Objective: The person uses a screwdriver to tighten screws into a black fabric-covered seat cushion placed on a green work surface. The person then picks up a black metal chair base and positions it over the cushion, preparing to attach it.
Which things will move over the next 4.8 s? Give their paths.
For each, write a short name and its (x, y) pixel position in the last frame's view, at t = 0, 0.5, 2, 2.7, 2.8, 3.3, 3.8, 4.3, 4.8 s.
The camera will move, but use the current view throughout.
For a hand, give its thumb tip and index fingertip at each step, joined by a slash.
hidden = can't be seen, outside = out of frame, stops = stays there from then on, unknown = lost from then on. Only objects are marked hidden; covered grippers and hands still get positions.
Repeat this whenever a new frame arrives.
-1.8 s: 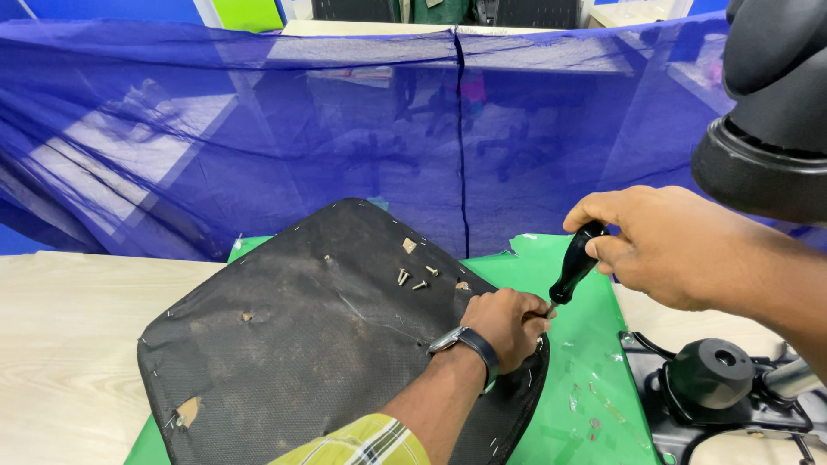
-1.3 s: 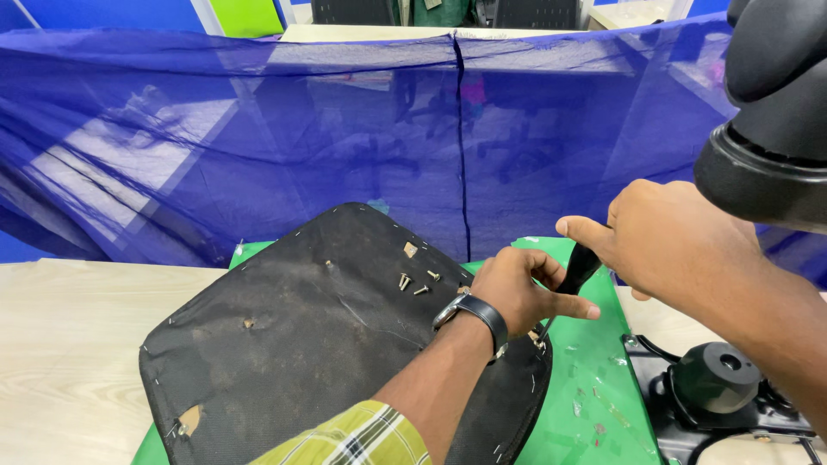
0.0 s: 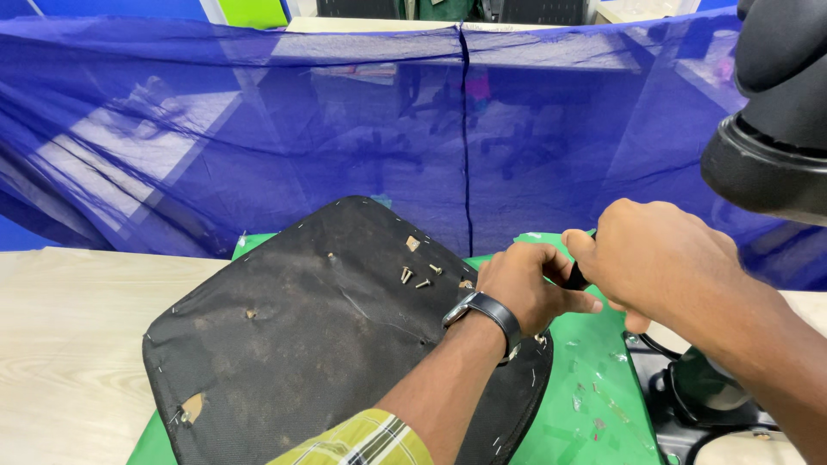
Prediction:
left hand: (599, 308)/(569, 290) (584, 312)/(586, 291) (587, 318)/(566, 296) (584, 303)/(571, 286) (592, 302)/(570, 285) (600, 313)/(574, 300) (573, 307)/(568, 298) (587, 308)/(564, 287) (585, 306)/(573, 285)
right hand: (582, 240)/(619, 280) (560, 275)/(557, 246) (573, 282)/(583, 272) (574, 271)/(607, 280) (577, 270)/(609, 288) (574, 264)/(630, 296) (582, 281)/(598, 274) (576, 261)/(612, 284) (577, 276)/(589, 251)

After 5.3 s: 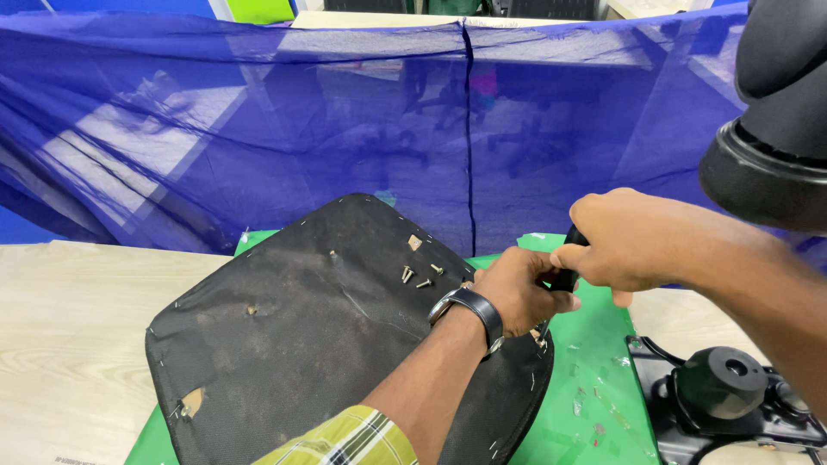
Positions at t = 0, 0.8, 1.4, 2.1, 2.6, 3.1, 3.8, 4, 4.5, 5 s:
black-handled screwdriver: (566, 275) (595, 278) (572, 284) (575, 285) (577, 278) (577, 291) (585, 289) (576, 287) (569, 284) (586, 292)
left hand: (576, 306)/(571, 289) (597, 313)/(582, 295) (580, 315)/(581, 300) (586, 318)/(567, 298) (574, 305)/(577, 298) (549, 343)/(556, 308) (557, 338)/(554, 330) (557, 339)/(553, 331) (550, 348)/(547, 331) (560, 338)/(551, 332)
right hand: (561, 258)/(600, 259) (596, 297)/(612, 260) (565, 277)/(611, 286) (571, 276)/(617, 251) (581, 277)/(609, 267) (587, 269)/(615, 305) (578, 284)/(601, 261) (587, 284)/(596, 262) (564, 267)/(612, 286) (593, 270)/(634, 302)

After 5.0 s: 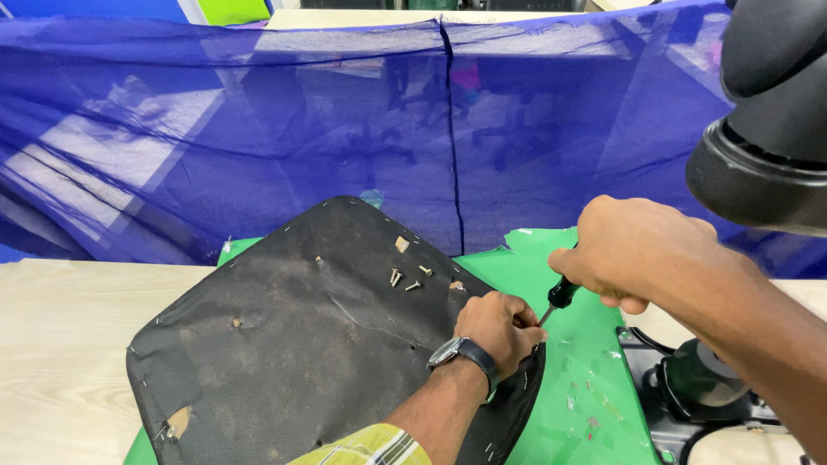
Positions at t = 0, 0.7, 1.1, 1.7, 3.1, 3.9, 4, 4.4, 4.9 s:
black-handled screwdriver: (565, 289) (552, 289) (538, 283) (558, 288) (552, 294) (574, 287) (572, 287) (560, 292) (556, 292)
left hand: (542, 336)/(533, 330) (534, 350)/(533, 328) (532, 347)/(532, 326) (540, 334)/(532, 326) (532, 349)/(536, 329) (541, 339)/(545, 327) (540, 341)/(543, 329) (537, 359)/(536, 335) (544, 353)/(531, 331)
right hand: (570, 267)/(611, 297) (554, 288)/(568, 271) (538, 268)/(576, 279) (553, 256)/(605, 283) (552, 275)/(589, 289) (582, 298)/(571, 257) (584, 294)/(577, 258) (559, 282)/(612, 298) (559, 266)/(594, 289)

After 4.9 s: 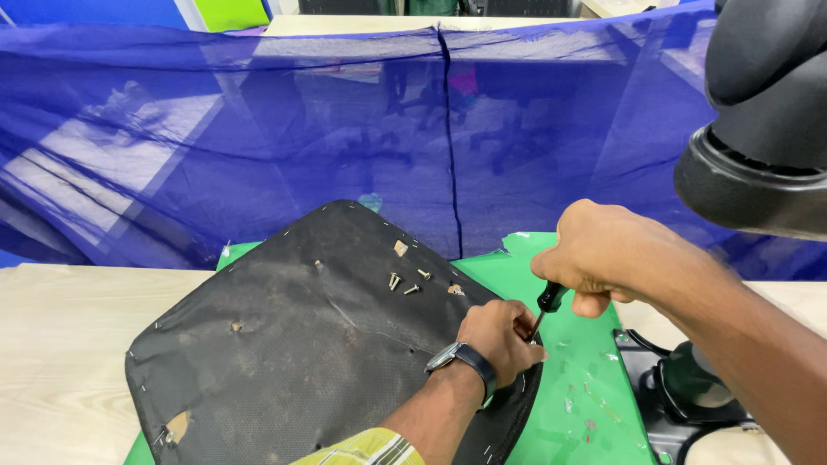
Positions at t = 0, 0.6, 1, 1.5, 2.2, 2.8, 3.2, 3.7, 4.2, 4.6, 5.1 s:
black-handled screwdriver: (552, 294) (568, 291) (554, 290) (565, 294) (572, 295) (546, 296) (551, 302) (563, 295) (556, 305) (572, 309) (581, 330)
right hand: (555, 269)/(589, 292) (579, 307)/(570, 263) (554, 288)/(586, 283) (565, 274)/(598, 283) (579, 304)/(585, 275) (547, 289)/(578, 289) (539, 280)/(583, 299) (580, 303)/(581, 280) (567, 292)/(604, 298) (572, 296)/(604, 314) (573, 317)/(630, 338)

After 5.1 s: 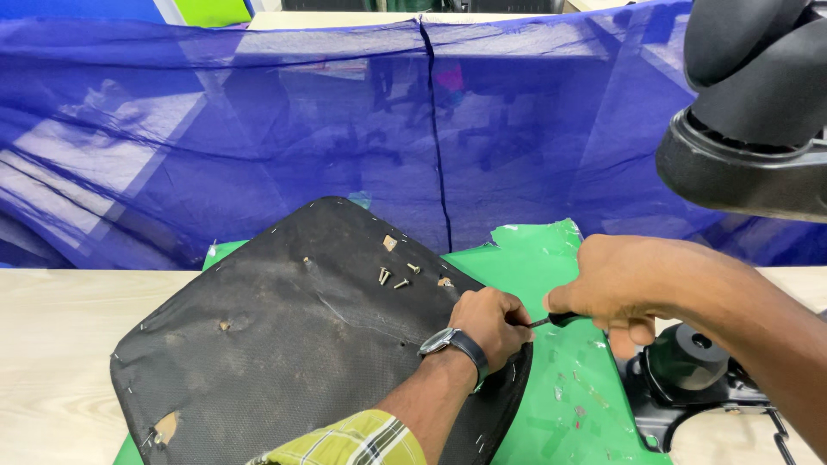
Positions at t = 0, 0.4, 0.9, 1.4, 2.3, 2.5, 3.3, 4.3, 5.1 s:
black-handled screwdriver: (563, 318) (539, 294) (527, 291) (549, 294) (552, 299) (546, 305) (548, 306) (545, 296) (530, 303)
right hand: (555, 306)/(610, 324) (561, 300)/(560, 277) (530, 276)/(559, 276) (549, 274)/(579, 294) (573, 300)/(606, 292) (560, 302)/(601, 288) (553, 292)/(579, 305) (569, 307)/(569, 278) (541, 295)/(567, 290)

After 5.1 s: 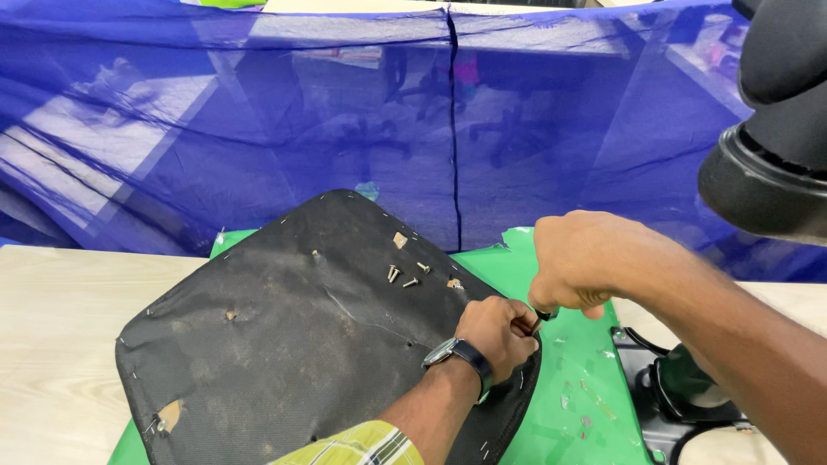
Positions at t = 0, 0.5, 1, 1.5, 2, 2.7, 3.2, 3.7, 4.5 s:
black-handled screwdriver: (544, 313) (554, 308) (570, 313) (566, 315) (559, 300) (566, 316) (575, 328) (571, 324) (546, 302)
left hand: (531, 344)/(534, 332) (530, 345)/(533, 333) (537, 349)/(533, 336) (533, 343)/(530, 338) (528, 345)/(531, 335) (535, 352)/(529, 331) (538, 358)/(531, 334) (536, 345)/(536, 335) (537, 370)/(524, 331)
right hand: (556, 305)/(582, 301) (554, 297)/(588, 310) (572, 295)/(605, 325) (575, 336)/(580, 286) (562, 311)/(568, 279) (568, 301)/(609, 317) (596, 311)/(621, 343) (601, 348)/(607, 313) (545, 286)/(580, 299)

